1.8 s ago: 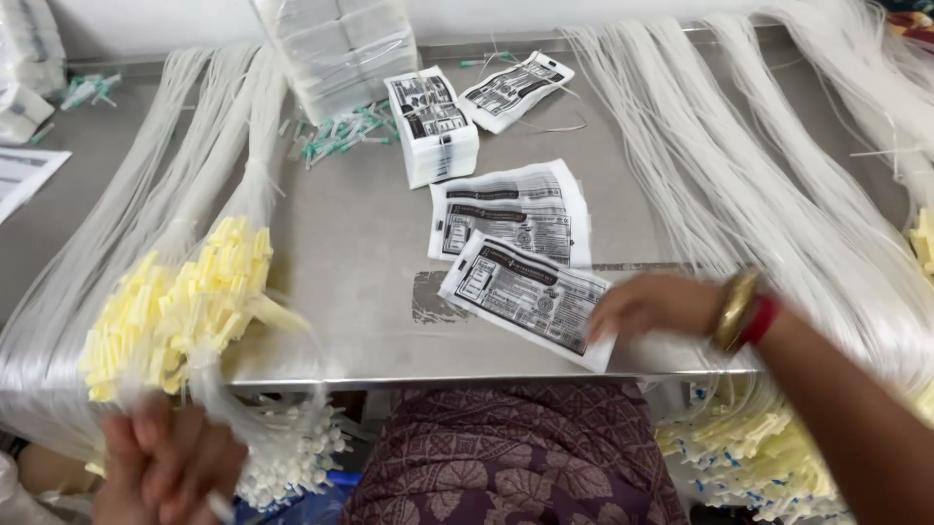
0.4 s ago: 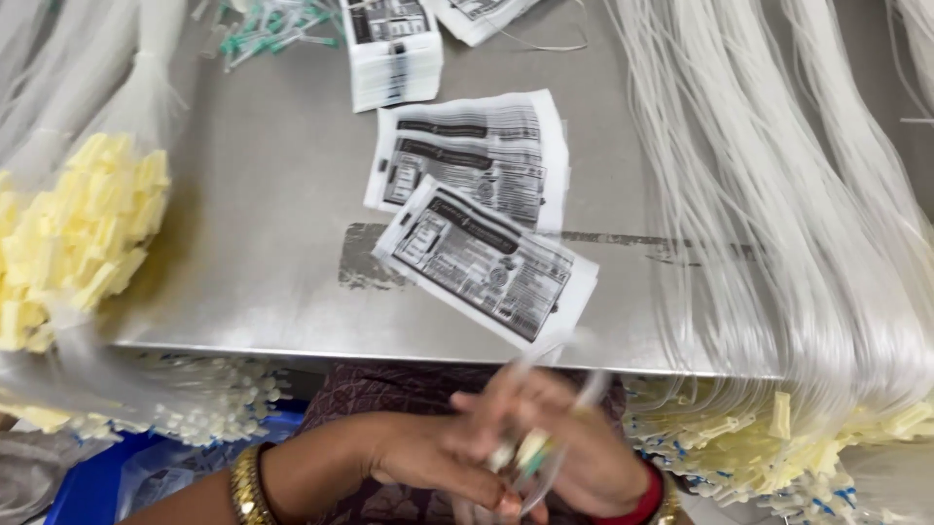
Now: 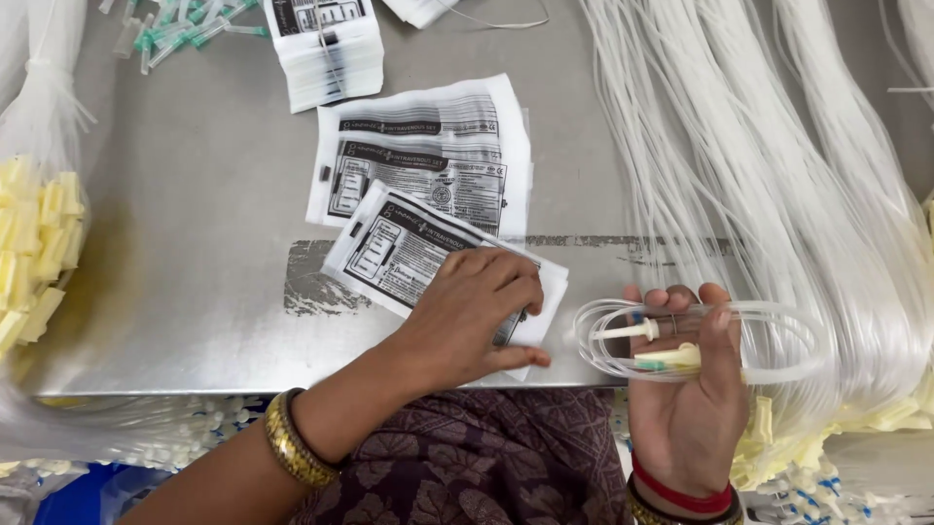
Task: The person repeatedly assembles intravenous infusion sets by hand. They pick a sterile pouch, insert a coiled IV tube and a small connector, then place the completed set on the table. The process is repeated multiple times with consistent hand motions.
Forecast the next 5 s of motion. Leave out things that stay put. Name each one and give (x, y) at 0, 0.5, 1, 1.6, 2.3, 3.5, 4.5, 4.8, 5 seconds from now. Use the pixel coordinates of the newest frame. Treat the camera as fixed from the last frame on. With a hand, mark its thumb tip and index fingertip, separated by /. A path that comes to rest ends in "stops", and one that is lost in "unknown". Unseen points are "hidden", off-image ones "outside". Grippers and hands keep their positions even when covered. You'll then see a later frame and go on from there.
clear IV tube set with yellow clamp: (693, 340) (676, 314) (644, 312) (648, 353) (593, 378) hidden hidden hidden hidden
printed plastic IV pouch: (423, 270) (436, 268) (428, 288) (424, 339) (420, 350) hidden hidden hidden hidden
clear IV tube set with yellow clamp: hidden hidden hidden hidden hidden hidden (592, 491) (485, 464) (490, 379)
left hand: (548, 359)/(530, 313) (534, 326)/(534, 314) (540, 326)/(538, 321) (542, 339)/(535, 338) (529, 369)/(522, 366) (226, 462)/(226, 446) outside/(577, 507) (467, 489)/(487, 371) (405, 491)/(434, 450)
right hand: (729, 312)/(704, 288) (713, 288)/(682, 264) (639, 282)/(631, 271) (657, 325)/(610, 304) (546, 404)/(604, 284) (604, 426)/(609, 418) outside (505, 483)/(499, 428) (505, 401)/(502, 368)

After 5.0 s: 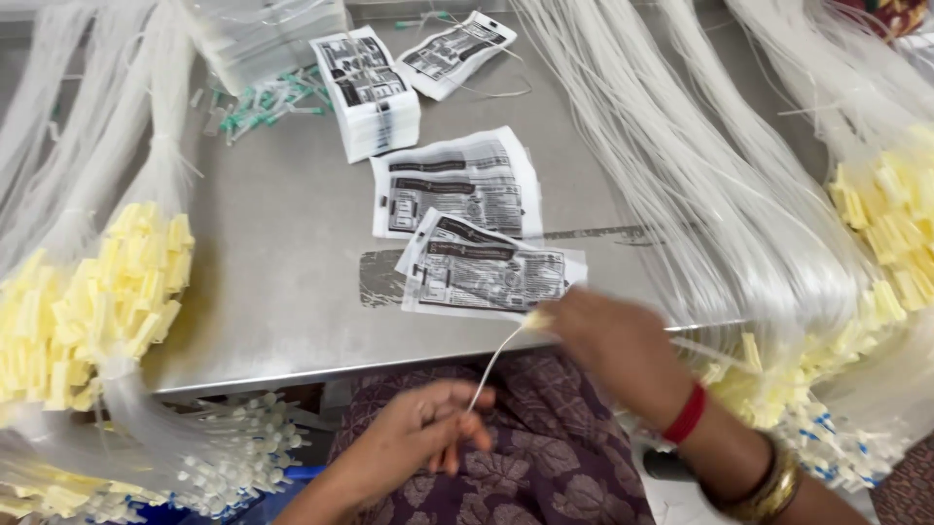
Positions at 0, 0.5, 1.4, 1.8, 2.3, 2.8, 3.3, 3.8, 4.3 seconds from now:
clear IV tube set with yellow clamp: (528, 324) (450, 336) (308, 321) (278, 347) (487, 402) (482, 375) (515, 353) (606, 313) (655, 260)
printed plastic IV pouch: (489, 279) (489, 279) (489, 279) (489, 279) (489, 279) (489, 279) (489, 279) (489, 279) (483, 235)
left hand: (474, 417)/(488, 396) (414, 368)/(437, 385) (234, 347)/(268, 355) (237, 395)/(274, 434) (456, 392)/(464, 434) (459, 407)/(462, 364) (528, 390)/(553, 373) (556, 373)/(545, 386) (570, 287)/(544, 266)
right hand: (543, 335)/(536, 316) (549, 497)/(576, 493) (603, 340)/(592, 354) (626, 297)/(606, 308) (542, 371)/(540, 373) (531, 331)/(494, 341) (543, 310)/(511, 283) (624, 269)/(602, 272) (668, 234)/(659, 224)

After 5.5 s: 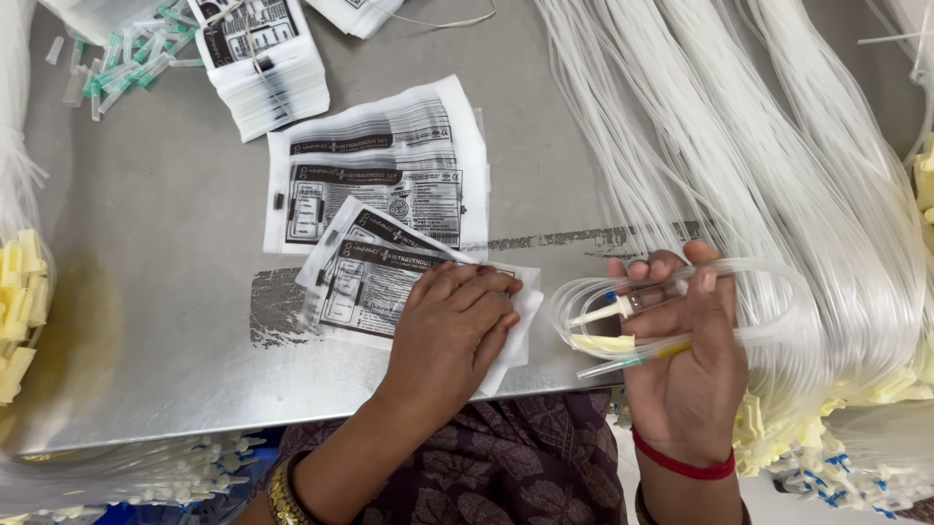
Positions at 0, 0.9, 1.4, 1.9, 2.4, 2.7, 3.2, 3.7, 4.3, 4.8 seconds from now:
clear IV tube set with yellow clamp: (674, 314) (615, 310) (602, 377) (627, 404) (564, 401) (533, 397) (350, 412) hidden hidden hidden
printed plastic IV pouch: (401, 302) (397, 328) (392, 367) (384, 418) (366, 415) (361, 445) (324, 418) hidden hidden hidden
clear IV tube set with yellow clamp: hidden hidden hidden hidden hidden hidden hidden hidden (624, 446) (431, 311)
left hand: (514, 318)/(509, 307) (526, 348)/(525, 326) (523, 363)/(520, 353) (527, 377)/(519, 363) (519, 391)/(515, 380) (512, 396)/(505, 398) (476, 429)/(501, 355) (275, 436)/(279, 423) (567, 502)/(583, 385) (253, 431)/(271, 406)
right hand: (711, 272)/(687, 241) (613, 258)/(611, 249) (615, 363)/(566, 314) (618, 380)/(602, 341) (536, 401)/(547, 306) (594, 410)/(574, 312) (485, 442)/(484, 424) (602, 431)/(583, 413) (658, 462)/(636, 418) (526, 292)/(510, 265)

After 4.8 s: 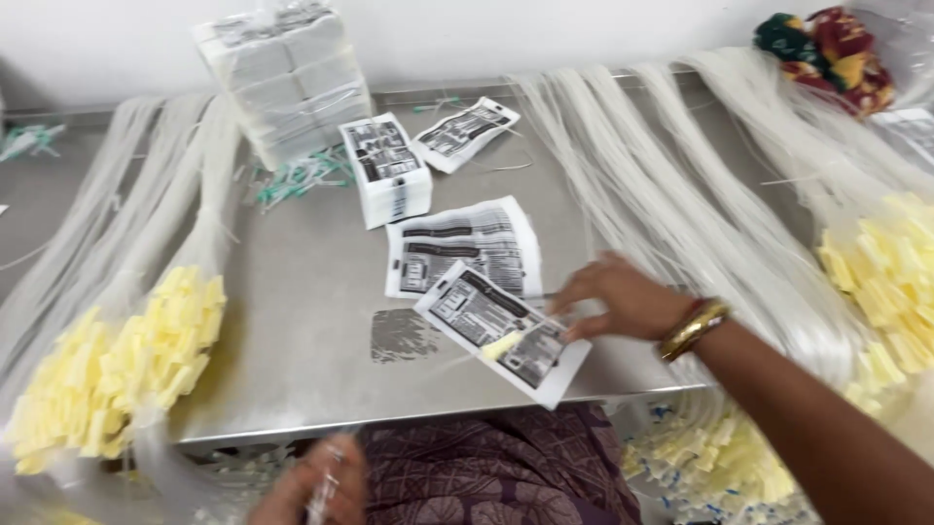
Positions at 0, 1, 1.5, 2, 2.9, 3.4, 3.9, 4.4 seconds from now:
clear IV tube set with yellow clamp: (489, 353) (490, 425) (466, 461) (439, 429) (476, 430) (544, 298) (562, 243) (577, 292)
left hand: (325, 462)/(343, 440) (464, 466)/(466, 499) (437, 520)/outside (426, 421)/(435, 459) (485, 481)/(500, 490) (423, 345)/(440, 339) (256, 194)/(258, 195) (308, 175)/(299, 167)
right hand: (564, 331)/(550, 315) (526, 377)/(524, 394) (543, 358)/(536, 368) (480, 390)/(480, 396) (461, 414)/(421, 392) (551, 271)/(536, 273) (563, 220)/(552, 220) (583, 265)/(573, 265)

